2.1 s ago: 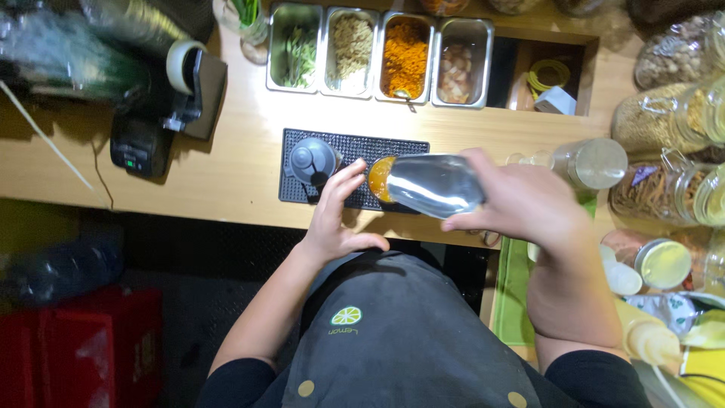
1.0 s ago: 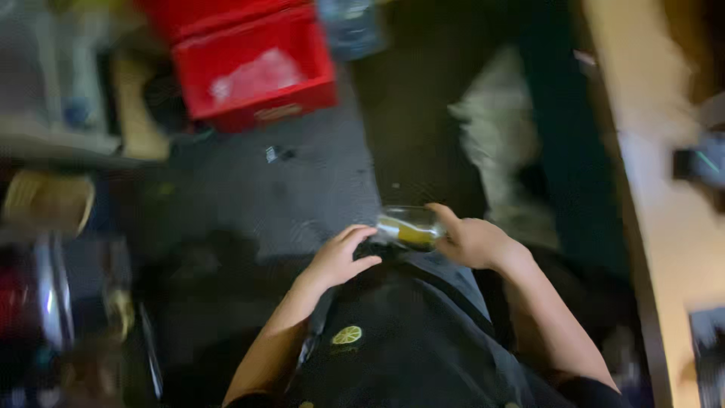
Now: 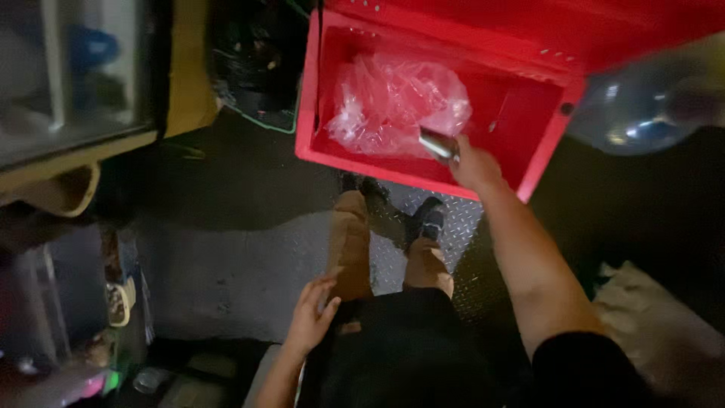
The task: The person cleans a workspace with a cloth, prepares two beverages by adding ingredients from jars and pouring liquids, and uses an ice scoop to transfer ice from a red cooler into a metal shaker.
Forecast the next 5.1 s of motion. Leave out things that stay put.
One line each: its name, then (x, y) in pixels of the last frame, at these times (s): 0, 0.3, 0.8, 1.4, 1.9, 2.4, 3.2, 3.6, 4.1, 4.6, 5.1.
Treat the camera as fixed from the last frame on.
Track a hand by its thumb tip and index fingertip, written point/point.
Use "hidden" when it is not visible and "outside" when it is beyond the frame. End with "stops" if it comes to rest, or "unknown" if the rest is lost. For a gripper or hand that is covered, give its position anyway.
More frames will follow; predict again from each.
metal ice scoop: (439, 145) (422, 76) (437, 109) (447, 108) (416, 137) (486, 371) outside hidden hidden outside outside
left hand: (337, 299)/(333, 281) (317, 290)/(316, 273) (317, 268)/(317, 256) (323, 265)/(324, 252) (318, 287)/(318, 273) (409, 352)/(415, 330) outside outside outside outside outside
right hand: (453, 161)/(459, 135) (436, 78)/(449, 66) (440, 112)/(443, 102) (467, 99)/(454, 86) (440, 149)/(452, 114) outside/(535, 365) outside unknown

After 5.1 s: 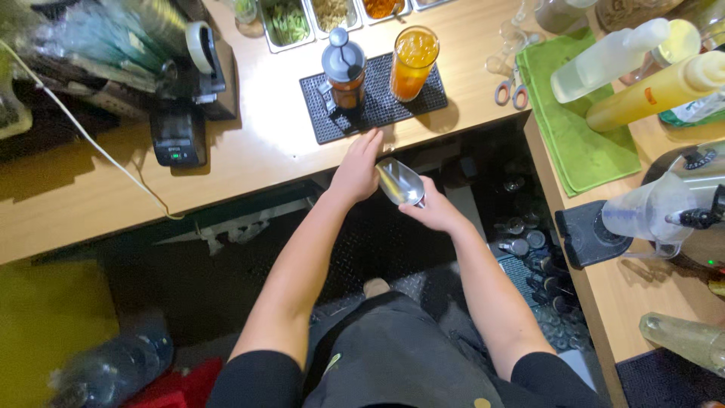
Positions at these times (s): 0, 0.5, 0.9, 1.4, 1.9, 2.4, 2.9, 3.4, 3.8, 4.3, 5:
metal ice scoop: (400, 182) (435, 164) (482, 46) (372, 158) outside outside outside outside outside outside outside
left hand: (372, 170)/(379, 140) (331, 247)/(331, 227) (301, 325)/(294, 318) (295, 354)/(293, 347) outside outside outside unknown
right hand: (402, 209)/(414, 178) (447, 191)/(457, 149) (499, 88)/(524, 28) (398, 181)/(384, 125) outside outside outside outside outside outside outside

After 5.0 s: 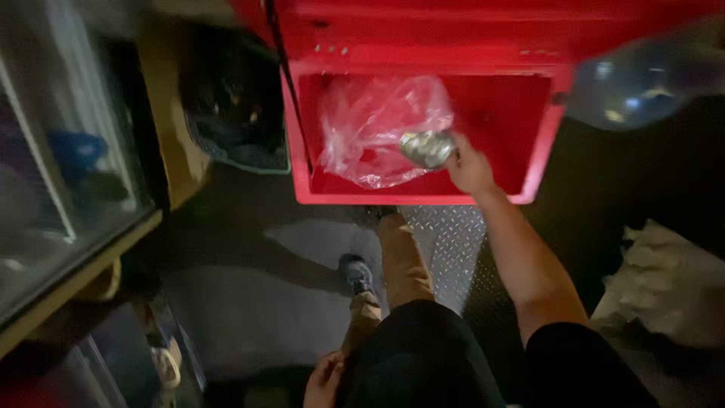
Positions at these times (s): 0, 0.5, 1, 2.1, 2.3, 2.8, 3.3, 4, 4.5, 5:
metal ice scoop: (427, 148) (478, 322) outside outside outside outside outside outside (446, 312) (323, 137)
left hand: (326, 353)/(340, 346) (328, 338)/(329, 329) (460, 336)/(455, 320) outside outside outside outside (518, 382)/(520, 367) (345, 340)/(347, 325) (270, 323)/(273, 314)
right hand: (447, 155)/(448, 132) (493, 331)/(508, 294) outside outside outside outside outside outside (447, 335)/(471, 275) (351, 157)/(346, 120)

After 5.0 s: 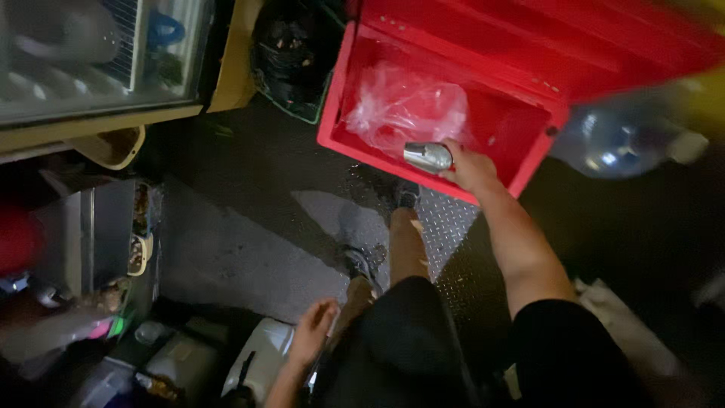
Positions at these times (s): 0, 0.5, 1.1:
metal ice scoop: (428, 156) (390, 110) hidden
red cooler lid: (515, 40) (538, 61) (439, 152)
left hand: (331, 314)/(332, 306) (314, 317)/(316, 313) (335, 316)/(338, 309)
right hand: (441, 177)/(445, 143) (482, 97)/(489, 78) (464, 238)/(458, 218)

